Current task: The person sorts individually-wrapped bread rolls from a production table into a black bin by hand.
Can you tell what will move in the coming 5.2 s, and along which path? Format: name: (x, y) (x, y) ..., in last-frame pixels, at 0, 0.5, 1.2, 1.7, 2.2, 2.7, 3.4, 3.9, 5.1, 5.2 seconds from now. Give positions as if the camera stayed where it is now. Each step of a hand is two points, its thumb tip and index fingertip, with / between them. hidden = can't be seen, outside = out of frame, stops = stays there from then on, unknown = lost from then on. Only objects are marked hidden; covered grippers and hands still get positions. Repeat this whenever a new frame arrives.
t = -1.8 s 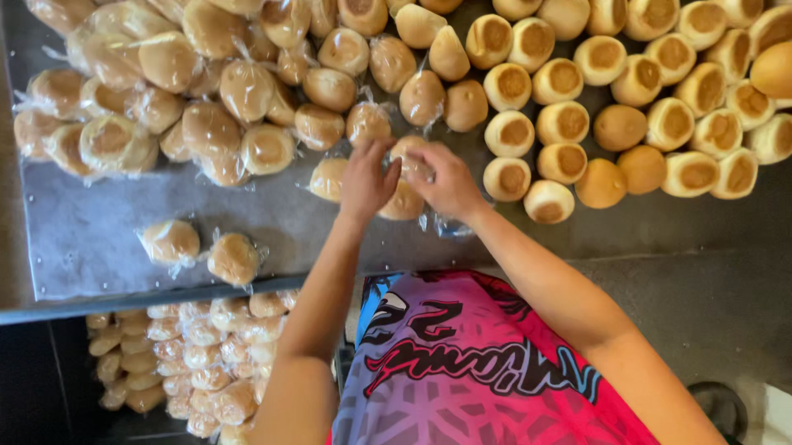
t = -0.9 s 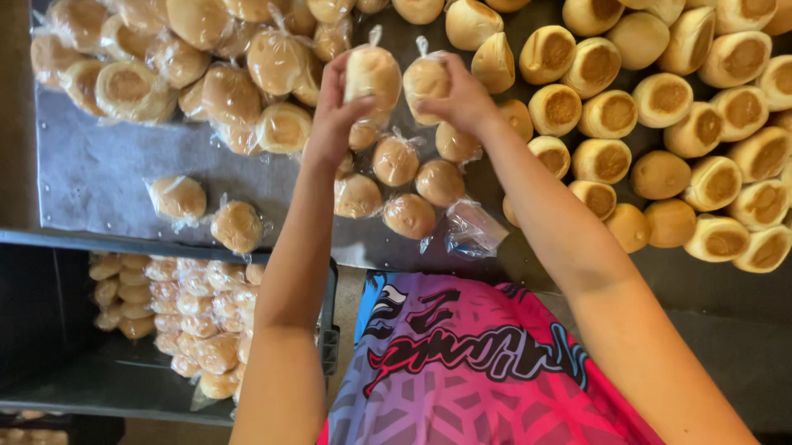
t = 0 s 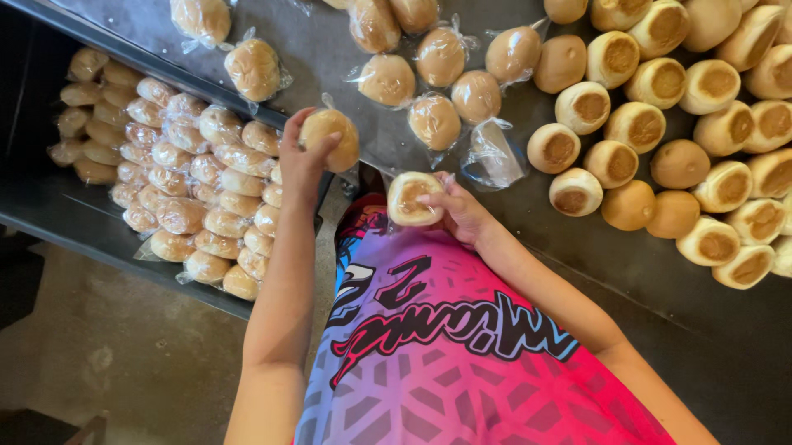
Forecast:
wrapped oval bread roll: (329, 138) (308, 67) (318, 40) (208, 119) (66, 183) (104, 177) (94, 183) stops
wrapped pale bread roll: (415, 199) (350, 78) (355, 61) (228, 106) (84, 167) (125, 166) (100, 165) stops
wrapped golden bread roll: (441, 56) (441, 56) outside outside (103, 125) (137, 148) (102, 140) stops
wrapped roll with browned base: outside outside outside outside outside outside outside outside (234, 42) (240, 45)
wrapped roll with browned base: (374, 22) (374, 22) (374, 22) (374, 22) (374, 22) (374, 22) (374, 22) (374, 22) (303, 40) (316, 35)
left hand: (337, 137)/(315, 110) (344, 94)/(329, 61) (358, 92)/(343, 50) (205, 132)/(203, 108) (87, 165)/(71, 175) (98, 163)/(101, 169) (104, 177)/(53, 182) (233, 148)/(221, 133) (298, 74)/(268, 25) (299, 82)/(277, 37)
right hand: (423, 200)/(423, 177) (362, 125)/(373, 97) (425, 14)/outside outside (104, 134)/(96, 101) (130, 146)/(141, 133) (141, 176)/(136, 165) (298, 9)/outside (293, 43)/(300, 23) (305, 49)/(318, 12)

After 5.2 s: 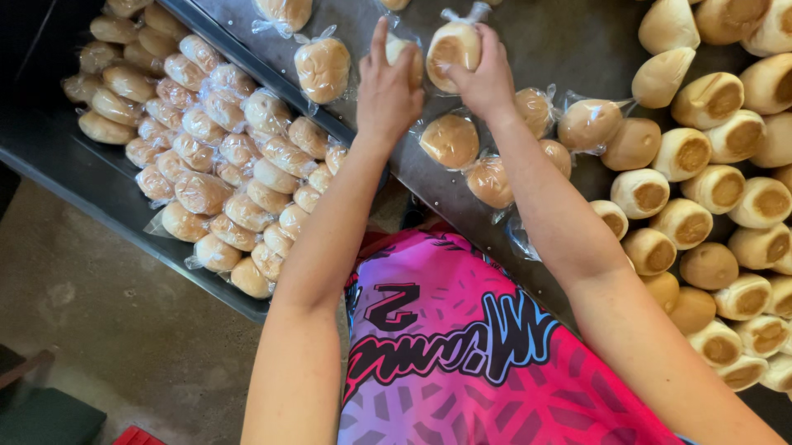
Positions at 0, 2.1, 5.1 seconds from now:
wrapped roll with browned base: (402, 57) hidden (140, 87)
wrapped roll with browned base: (453, 54) (250, 142) hidden
right hand: (441, 68)/(467, 30) (258, 136)/(264, 106) (286, 255)/(284, 244)

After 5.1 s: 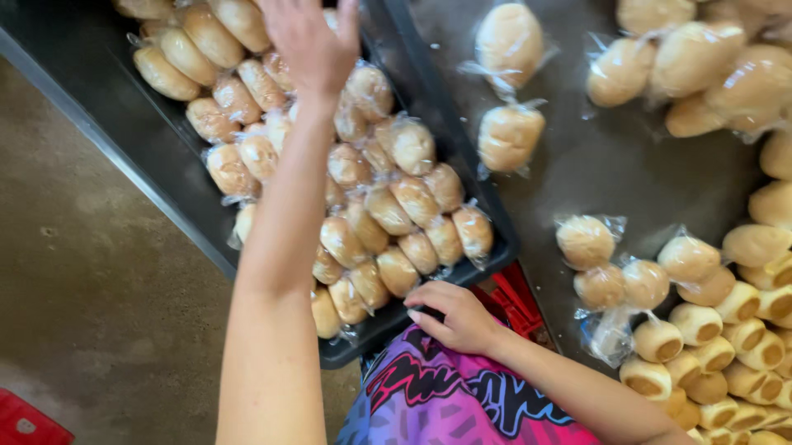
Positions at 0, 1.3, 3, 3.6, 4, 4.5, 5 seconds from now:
wrapped oval bread roll: (510, 43) (523, 139) (60, 3) (60, 5) (58, 16) stops
wrapped golden bread roll: (619, 72) (549, 148) outside outside outside stops
wrapped pale bread roll: hidden hidden (561, 60) (561, 60) (561, 60) (546, 111) (537, 130)
wrapped oval bread roll: hidden hidden hidden (635, 111) (635, 111) (635, 111) (606, 150)
left hand: (356, 7)/outside (545, 178)/(543, 121) outside (134, 10)/outside (234, 179)/(194, 157) (498, 224)/(493, 199) (528, 146)/(513, 113)
right hand: (415, 310)/(410, 295) (566, 133)/(550, 126) outside outside (376, 186)/(370, 166) (511, 127)/(525, 103) (593, 167)/(612, 125)

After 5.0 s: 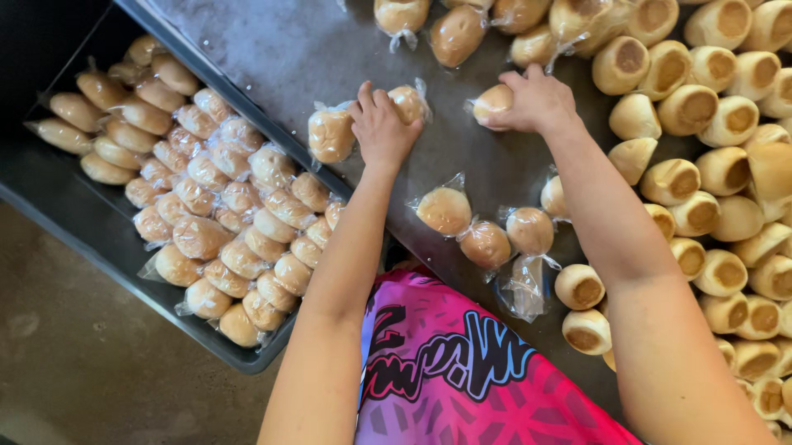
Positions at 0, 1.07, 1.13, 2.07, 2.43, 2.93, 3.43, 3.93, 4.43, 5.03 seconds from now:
wrapped wrinkled bread roll: (330, 135) (330, 135) (330, 135) (330, 135) (330, 135) (330, 135) (330, 135) (330, 135) (330, 135) (322, 116)
wrapped pale bread roll: (405, 105) (408, 124) (414, 116) hidden hidden hidden hidden hidden hidden hidden
wrapped oval bread roll: (495, 105) (452, 132) (452, 132) hidden hidden hidden hidden hidden hidden hidden
wrapped round bread roll: (458, 35) (459, 27) (471, 43) (203, 147) (124, 38) (143, 54) hidden hidden hidden hidden
left hand: (418, 124)/(388, 99) (463, 150)/(443, 120) (462, 155)/(443, 123) unknown
right hand: (498, 125)/(504, 82) (435, 40)/(453, 18) (438, 47)/(460, 38) (196, 136)/(204, 103) (114, 47)/(112, 20) (137, 68)/(160, 54) (121, 86)/(113, 47) (218, 215)/(208, 202) (360, 268)/(358, 260) (349, 128)/(312, 101)

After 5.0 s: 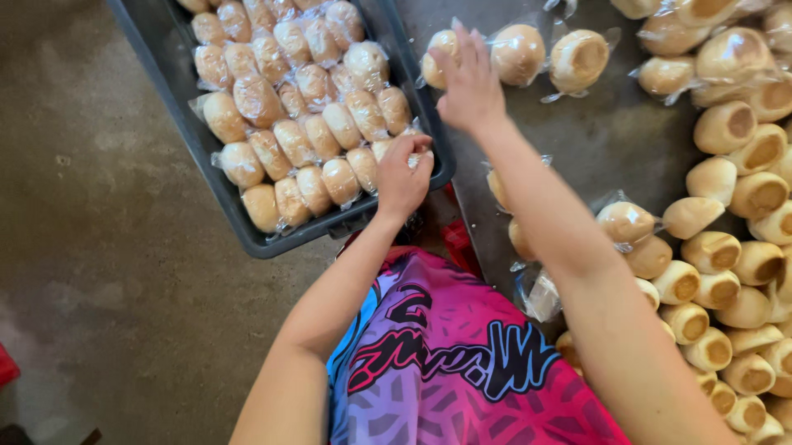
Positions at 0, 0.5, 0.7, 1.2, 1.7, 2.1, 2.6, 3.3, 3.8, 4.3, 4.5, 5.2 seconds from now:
wrapped wrinkled bread roll: (443, 59) (307, 47) (266, 91) (261, 87) (255, 82) stops
wrapped golden bread roll: (517, 54) (517, 54) (517, 54) (517, 54) (486, 56) (394, 84) (292, 69) (268, 95) (285, 76) stops
wrapped roll with browned base: (578, 61) (578, 61) (578, 61) (578, 61) (578, 61) (578, 61) (435, 55) (294, 85) (320, 64) stops
wrapped golden bread roll: (519, 235) (519, 235) (519, 235) (519, 235) (519, 235) (519, 235) (519, 235) (519, 235) (519, 235) (519, 235) (517, 233) (513, 215)
left hand: (428, 154)/(427, 141) (234, 93)/(223, 80) (272, 83)/(258, 57) (303, 104)/(278, 67) (409, 170)/(411, 154) (408, 107)/(398, 72) (317, 89)/(294, 43) (288, 81)/(272, 69) (281, 89)/(265, 77) (462, 184)/(467, 148) (487, 212)/(511, 155) (484, 222)/(511, 188)
right hand: (451, 86)/(438, 42) (321, 16)/(306, 33) (288, 98)/(296, 103) (394, 135)/(398, 123) (486, 79)/(494, 29) (485, 75)/(496, 69) (445, 57)/(478, 23) (288, 65)/(303, 47) (303, 122)/(310, 102) (417, 247)/(410, 229) (492, 244)/(513, 232) (510, 233)/(540, 226)

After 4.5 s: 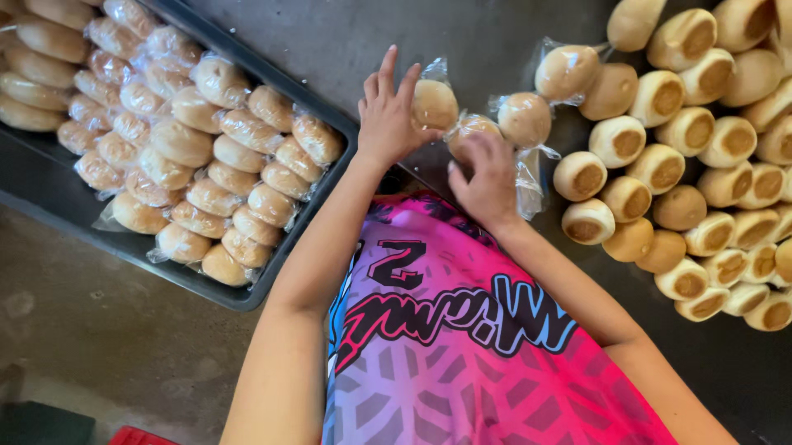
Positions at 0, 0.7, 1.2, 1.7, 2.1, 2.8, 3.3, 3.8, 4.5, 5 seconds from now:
wrapped round bread roll: (432, 105) (422, 104) (414, 89) (413, 78) (389, 84) (132, 131) (35, 138) (30, 136) (36, 141) (36, 141)
wrapped golden bread roll: (474, 140) (460, 126) (448, 115) (441, 102) (406, 92) (149, 127) (48, 122) (26, 121) outside outside
wrapped round bread roll: (525, 119) (525, 119) (524, 121) (622, 82) (580, 24) (588, 34) (144, 41) (151, 60) (84, 73) (84, 73)
wrapped oval bread roll: (567, 72) (567, 72) (567, 72) (567, 72) (567, 72) (542, 53) (143, 85) (131, 88) (67, 97) (67, 97)
wrapped oval bread roll: hidden hidden hidden hidden hidden hidden hidden (134, 16) (134, 16) (197, 10)
wrapped roll with browned base: hidden hidden hidden hidden hidden hidden hidden hidden (335, 67) (363, 76)
left hand: (433, 138)/(415, 71) (436, 150)/(434, 104) (444, 144)/(444, 90) (434, 135)/(435, 89) (375, 89)/(382, 59) (133, 147)/(122, 119) (97, 123)/(52, 125) (87, 105)/(58, 100) (93, 101)/(20, 92) (290, 47)/outside
right hand: (453, 167)/(463, 144) (462, 147)/(484, 123) (504, 136)/(533, 105) (680, 96)/(638, 60) (567, 45)/(619, 9) (549, 55)/(619, 14) (166, 81)/(170, 15) (154, 61)/(157, 35) (115, 111)/(103, 86) (396, 92)/(400, 43)

